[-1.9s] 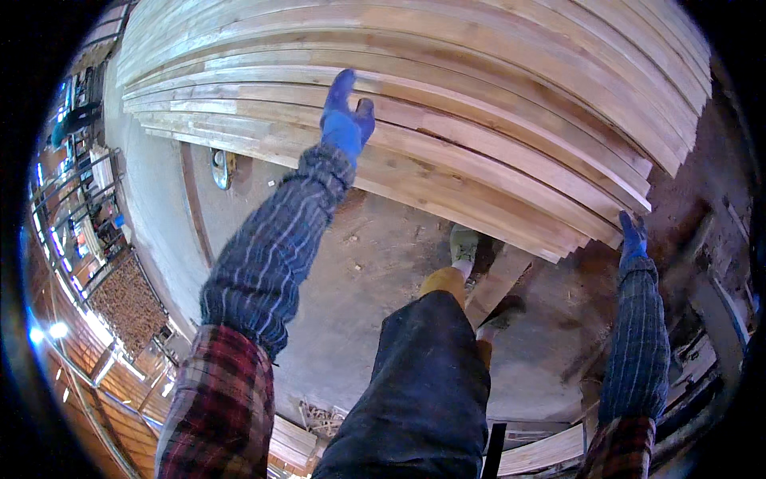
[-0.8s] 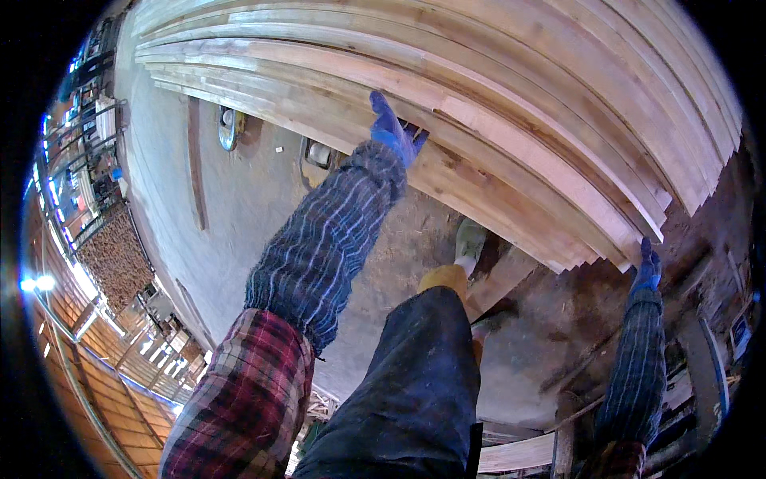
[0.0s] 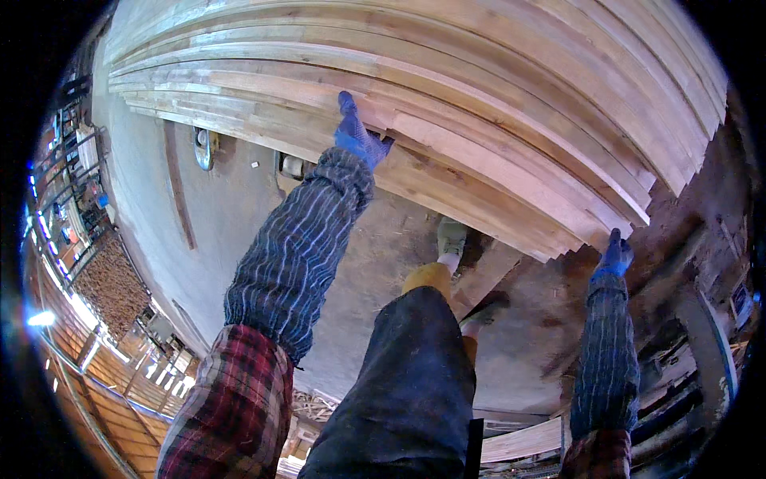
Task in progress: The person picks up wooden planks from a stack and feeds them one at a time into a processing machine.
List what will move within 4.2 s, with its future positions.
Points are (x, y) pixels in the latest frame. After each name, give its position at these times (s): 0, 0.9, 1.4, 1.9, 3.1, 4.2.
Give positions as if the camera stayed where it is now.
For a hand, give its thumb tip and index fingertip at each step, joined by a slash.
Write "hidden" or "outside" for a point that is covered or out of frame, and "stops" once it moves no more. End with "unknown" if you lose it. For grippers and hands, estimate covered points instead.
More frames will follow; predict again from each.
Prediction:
bundle of long pale wooden planks: (371, 105) (374, 114) (339, 138) (278, 178) outside (543, 460)
left hand: (340, 95)/(368, 99) (347, 99)/(376, 99) (320, 134)/(350, 134) (495, 400)/(507, 398) outside outside
right hand: (612, 229)/(613, 237) (621, 233)/(618, 227) (606, 281)/(604, 273) (411, 379)/(418, 283) outside (595, 475)/(613, 478)

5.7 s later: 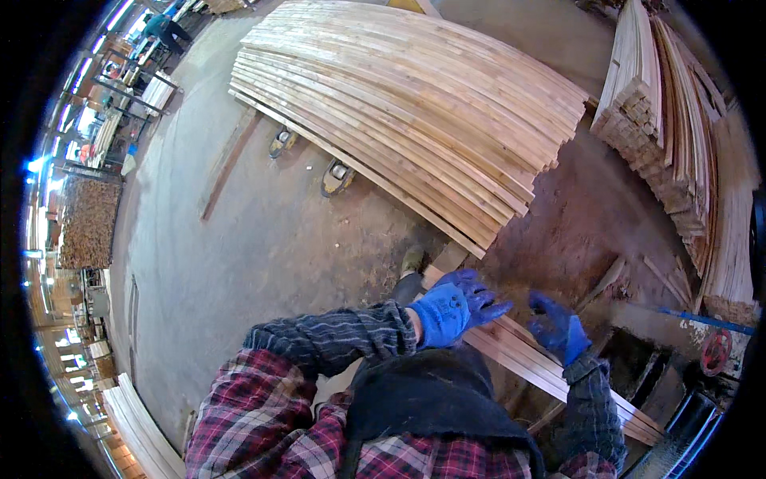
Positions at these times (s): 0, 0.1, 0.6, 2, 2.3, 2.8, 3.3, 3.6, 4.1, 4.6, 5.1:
bundle of long pale wooden planks: (527, 357) (541, 367) (624, 398) hidden hidden hidden hidden hidden hidden hidden hidden
bundle of long pale wooden planks: (347, 159) (347, 159) (347, 159) (371, 134) (346, 112) (317, 93) (258, 61) (286, 80) (349, 11) (555, 252) (650, 414)
left hand: (469, 332)/(504, 298) (465, 323)/(491, 282) (405, 236)/(406, 234) (350, 196)/(355, 200) (344, 182)/(349, 186) (340, 173)/(357, 184) (425, 221)/(434, 223) (381, 192)/(380, 167) (362, 181)/(369, 169) (350, 214)/(370, 182) (493, 320)/(532, 287)
right hand: (530, 325)/(535, 294) (539, 307)/(543, 281) (504, 288)/(506, 281) (473, 290)/(477, 286) (473, 297)/(472, 298) (484, 269)/(482, 275) (378, 214)/(389, 180) (465, 243)/(466, 195) (532, 326)/(535, 268) (555, 371)/(567, 332) (562, 377)/(590, 350)

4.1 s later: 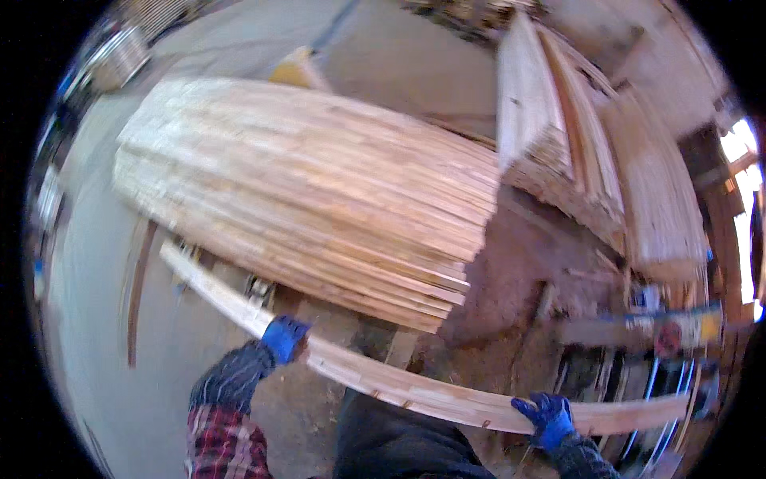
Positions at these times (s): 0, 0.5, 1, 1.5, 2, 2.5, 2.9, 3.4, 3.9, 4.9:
bundle of long pale wooden planks: (365, 375) (590, 446) (645, 468) (611, 463) (604, 449) outside outside outside outside hidden
left hand: (306, 348)/(308, 332) (321, 402)/(328, 366) (487, 435)/(511, 401) (413, 442)/(439, 404) (442, 451)/(459, 415) (607, 473)/(617, 459) outside outside (503, 463)/(508, 427) (324, 352)/(316, 345)
right hand: (527, 437)/(518, 403) (544, 434)/(545, 413) (551, 435)/(568, 415) (562, 424)/(567, 410) (515, 432)/(524, 416) (534, 451)/(546, 423) (537, 452)/(551, 428) (511, 456)/(520, 431) (516, 448)/(523, 425) (479, 375)/(481, 365)

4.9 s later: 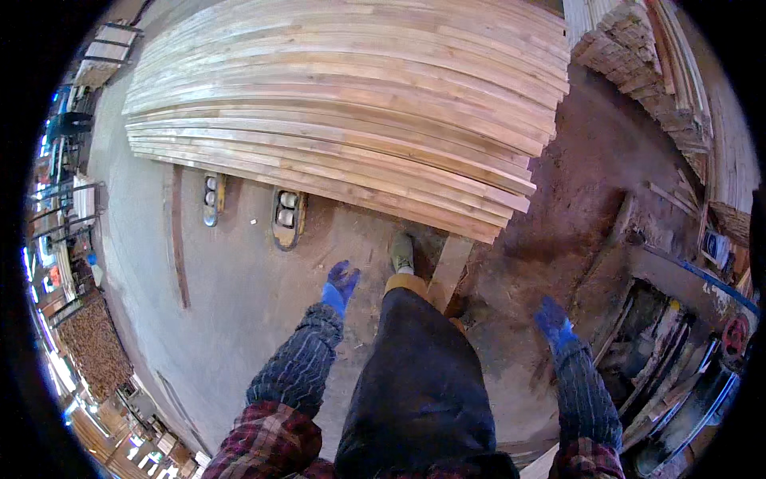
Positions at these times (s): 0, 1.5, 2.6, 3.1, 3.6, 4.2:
bundle of long pale wooden planks: (305, 162) (357, 165) (263, 195) (368, 285) (496, 369) (573, 372)
left hand: (354, 271)/(347, 262) (329, 141)/(338, 153) (407, 300)/(415, 291) (285, 262)/(304, 224) (351, 348)/(370, 310) (490, 416)/(533, 397)
right hand: (540, 309)/(544, 294) (535, 196)/(536, 200) (378, 281)/(377, 238) (517, 397)/(524, 344) (577, 424)/(600, 398) (561, 411)/(573, 398)

